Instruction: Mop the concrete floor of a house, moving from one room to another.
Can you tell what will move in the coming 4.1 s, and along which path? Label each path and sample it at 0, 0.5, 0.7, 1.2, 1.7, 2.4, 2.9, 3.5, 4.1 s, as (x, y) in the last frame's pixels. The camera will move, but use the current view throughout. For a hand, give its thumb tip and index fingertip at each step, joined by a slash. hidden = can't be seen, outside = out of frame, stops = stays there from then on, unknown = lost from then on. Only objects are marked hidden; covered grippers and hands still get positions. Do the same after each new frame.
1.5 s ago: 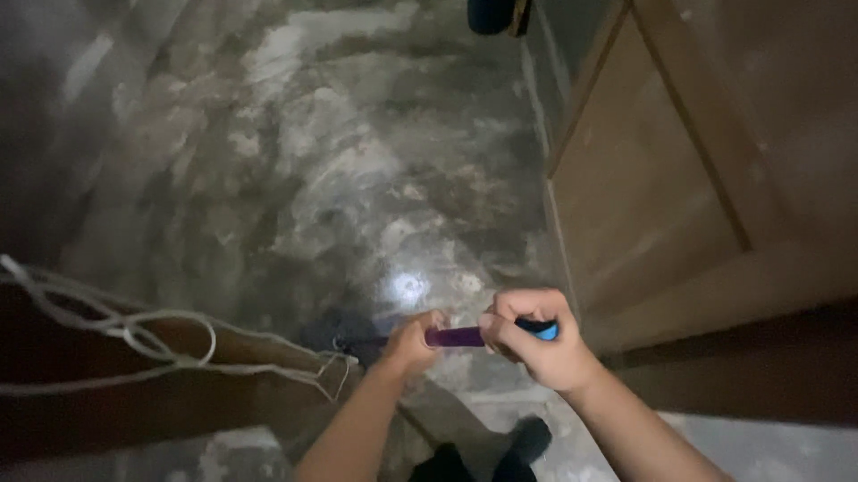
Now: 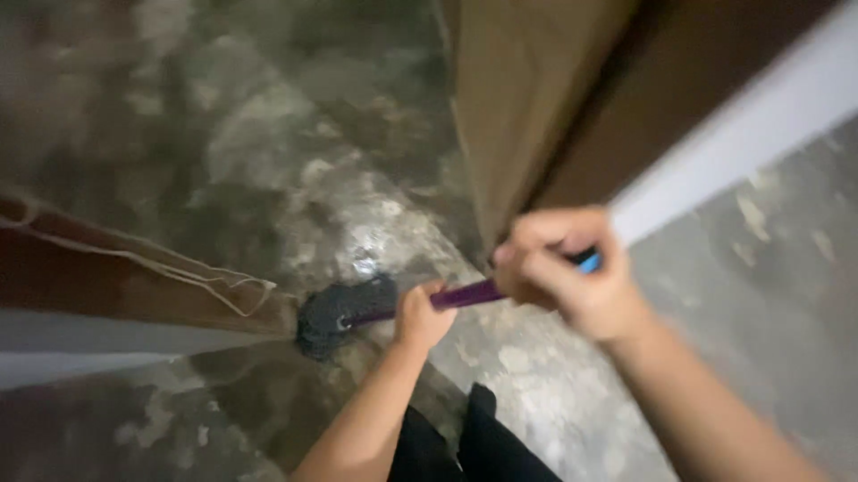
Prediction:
purple-handled mop with gray string head: (436, 301) (545, 359) (521, 368) (378, 388) outside outside outside outside outside
left hand: (459, 291)/(447, 295) (585, 333)/(584, 332) (526, 349)/(533, 335) (379, 369)/(373, 366) (604, 465)/(602, 462) outside (854, 426)/outside outside outside
right hand: (521, 257)/(515, 271) (579, 387)/(687, 431) (567, 398)/(649, 464) (416, 414)/(424, 440) outside outside outside outside outside

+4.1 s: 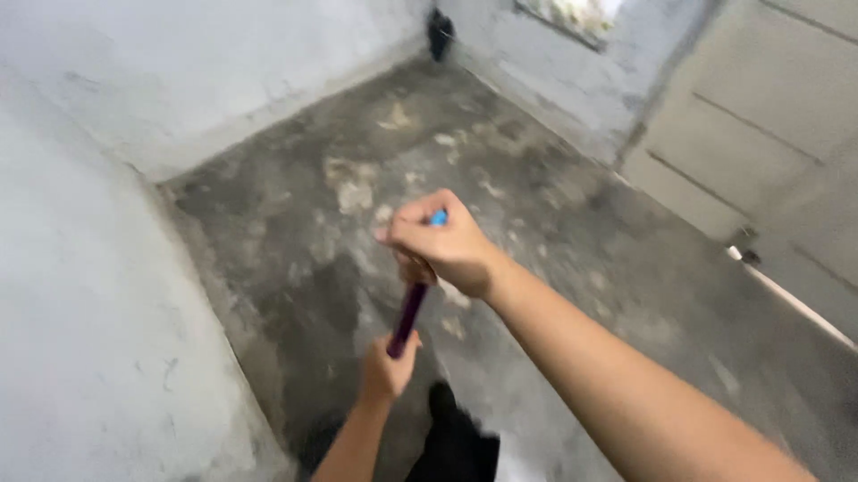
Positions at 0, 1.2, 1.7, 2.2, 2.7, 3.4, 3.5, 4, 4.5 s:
purple-handled mop with gray string head: (397, 345) (342, 46) outside outside outside (309, 22) (269, 43) (275, 28) outside
left hand: (415, 339)/(416, 346) (350, 72)/(349, 81) (361, 28)/(361, 36) outside outside (320, 45)/(318, 49) (288, 78)/(275, 80) (297, 57)/(286, 53) outside
right hand: (380, 239)/(411, 265) outside outside outside outside outside outside/(289, 1) outside outside

